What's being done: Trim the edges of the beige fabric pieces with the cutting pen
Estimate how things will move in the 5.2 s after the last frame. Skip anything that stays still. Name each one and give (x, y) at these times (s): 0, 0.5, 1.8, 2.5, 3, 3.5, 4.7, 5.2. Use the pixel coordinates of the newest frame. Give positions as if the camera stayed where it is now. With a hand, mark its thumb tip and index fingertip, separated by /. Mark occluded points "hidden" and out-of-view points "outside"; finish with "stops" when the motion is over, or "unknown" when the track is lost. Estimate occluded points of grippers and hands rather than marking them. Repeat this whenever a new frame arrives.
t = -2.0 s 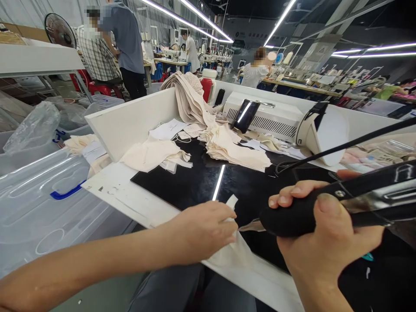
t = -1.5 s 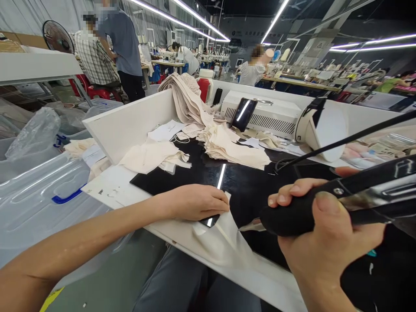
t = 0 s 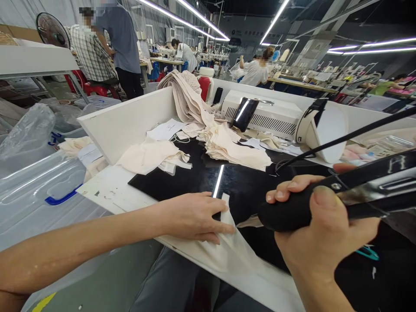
black corded cutting pen: (338, 195) (327, 185) hidden hidden hidden hidden hidden hidden
beige fabric piece: (229, 247) (229, 246) (212, 236) (232, 194) (229, 156) (225, 150) hidden hidden
left hand: (217, 241)/(231, 231) (219, 242)/(231, 231) (216, 207)/(218, 214) (230, 152)/(228, 174) (225, 132)/(220, 143) (217, 134)/(211, 131) (164, 150)/(160, 145) (161, 124)/(160, 134)
right hand: (298, 180)/(335, 170) (290, 172)/(327, 163) (283, 196)/(277, 187) (225, 160)/(232, 176) (234, 148)/(231, 154) (243, 149)/(244, 148) (221, 189)/(216, 192) (208, 193)/(205, 198)

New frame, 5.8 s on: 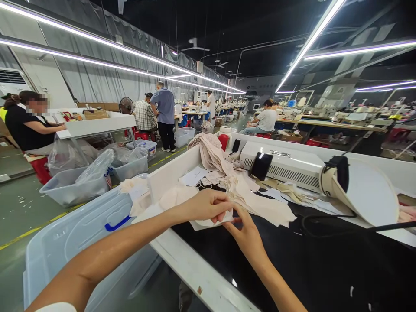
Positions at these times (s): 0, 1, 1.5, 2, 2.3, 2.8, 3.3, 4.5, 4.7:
black corded cutting pen: outside outside outside outside outside outside outside (298, 204) (298, 203)
beige fabric piece: (209, 218) (223, 246) (215, 253) (228, 269) (235, 237) (238, 263) (221, 256) (225, 269) (224, 267)
left hand: (238, 205)/(227, 212) (248, 243)/(235, 242) (238, 232)/(227, 238) (246, 262)/(234, 262) (223, 224)/(220, 230) (232, 259)/(229, 266) (251, 278)/(259, 289) (282, 298)/(274, 295) (282, 294)/(275, 294)

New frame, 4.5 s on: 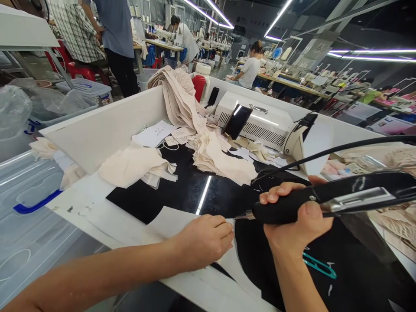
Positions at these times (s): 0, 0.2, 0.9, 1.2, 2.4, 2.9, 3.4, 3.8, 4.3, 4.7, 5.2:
beige fabric piece: (185, 227) (184, 226) (183, 225) (180, 223) (178, 222) (176, 221) (175, 221) (194, 224) (184, 213) stops
left hand: (231, 241)/(225, 240) (232, 239)/(226, 239) (225, 236)/(222, 237) (227, 238)/(226, 233) (225, 237)/(226, 231) (224, 237)/(227, 231) (225, 239)/(227, 230) (214, 217)/(219, 214) (233, 257)/(234, 248) (229, 249)/(227, 243) (228, 249)/(228, 243)
right hand: (299, 195)/(309, 180) (301, 197)/(310, 180) (289, 195)/(296, 183) (288, 194)/(293, 182) (281, 190)/(291, 182) (284, 191)/(291, 183) (274, 191)/(284, 184) (316, 209)/(318, 195) (335, 240)/(334, 219) (324, 237)/(328, 219) (311, 226)/(319, 215)

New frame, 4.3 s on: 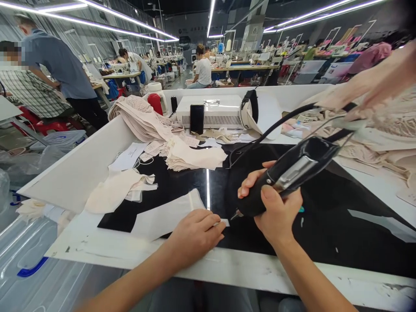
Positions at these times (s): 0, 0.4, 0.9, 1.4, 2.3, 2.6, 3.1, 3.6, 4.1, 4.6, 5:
black corded cutting pen: (287, 176) (283, 177) (277, 176) (281, 182) (273, 174) (267, 173) (277, 176) (273, 181) (283, 182) (282, 167) (271, 167)
beige fabric piece: (174, 214) (173, 213) (172, 214) (173, 214) (176, 214) (177, 214) (176, 215) (176, 215) (176, 214) (197, 208) (200, 224)
left hand: (225, 233)/(225, 226) (220, 229)/(220, 224) (220, 229)/(221, 224) (220, 229)/(222, 224) (211, 230)/(215, 226) (212, 231)/(215, 227) (213, 229)/(215, 226) (211, 229)/(214, 226) (212, 229)/(214, 226) (192, 221)/(198, 220) (198, 222)/(201, 225)
right hand: (257, 182)/(263, 168) (253, 184)/(260, 170) (247, 180)/(256, 170) (249, 188)/(258, 174) (243, 181)/(254, 168) (235, 181)/(247, 168) (246, 181)/(257, 170) (240, 189)/(250, 175) (251, 188)/(261, 176) (256, 170)/(264, 161) (247, 170)/(252, 164)

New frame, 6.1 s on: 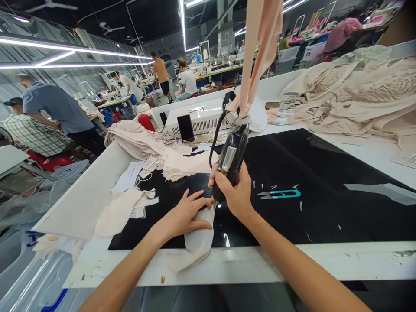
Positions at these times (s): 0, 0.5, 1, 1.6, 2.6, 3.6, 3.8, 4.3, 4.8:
black corded cutting pen: (229, 163) (235, 163) (236, 167) (236, 177) (244, 171) (249, 187) (247, 176) (221, 157) (218, 158)
beige fabric piece: (198, 238) (199, 238) (201, 239) (207, 238) (204, 231) (205, 237) (206, 237) (203, 238) (202, 239)
left hand: (212, 229)/(211, 213) (213, 229)/(213, 213) (215, 229)/(217, 211) (221, 230)/(220, 210) (193, 222)/(203, 220) (203, 213)/(210, 212) stops
right hand: (209, 172)/(220, 167) (213, 171)/(222, 169) (214, 176)/(223, 173) (214, 184)/(224, 173) (221, 179)/(231, 167) (230, 191)/(243, 173) (226, 180)/(238, 166) (200, 165)/(214, 156) (200, 167)/(213, 158)

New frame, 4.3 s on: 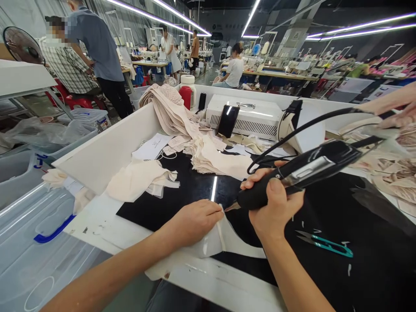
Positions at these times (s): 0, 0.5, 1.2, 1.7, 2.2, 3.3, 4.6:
black corded cutting pen: (299, 174) (291, 174) (325, 188) (321, 191) (300, 189) (374, 230) (339, 213)
beige fabric piece: (209, 240) (209, 241) (208, 239) (210, 236) (209, 237) (199, 222) (198, 222)
left hand: (216, 217)/(222, 217) (215, 216)/(223, 216) (216, 215)/(221, 216) (219, 228)/(222, 231) (216, 230)/(224, 230) (228, 244)/(229, 247) (226, 244)/(232, 247)
right hand: (267, 173)/(276, 167) (263, 174)/(273, 169) (286, 186)/(295, 176) (285, 193)/(291, 181) (264, 188)/(276, 180) (319, 225)/(326, 208) (295, 209)/(302, 196)

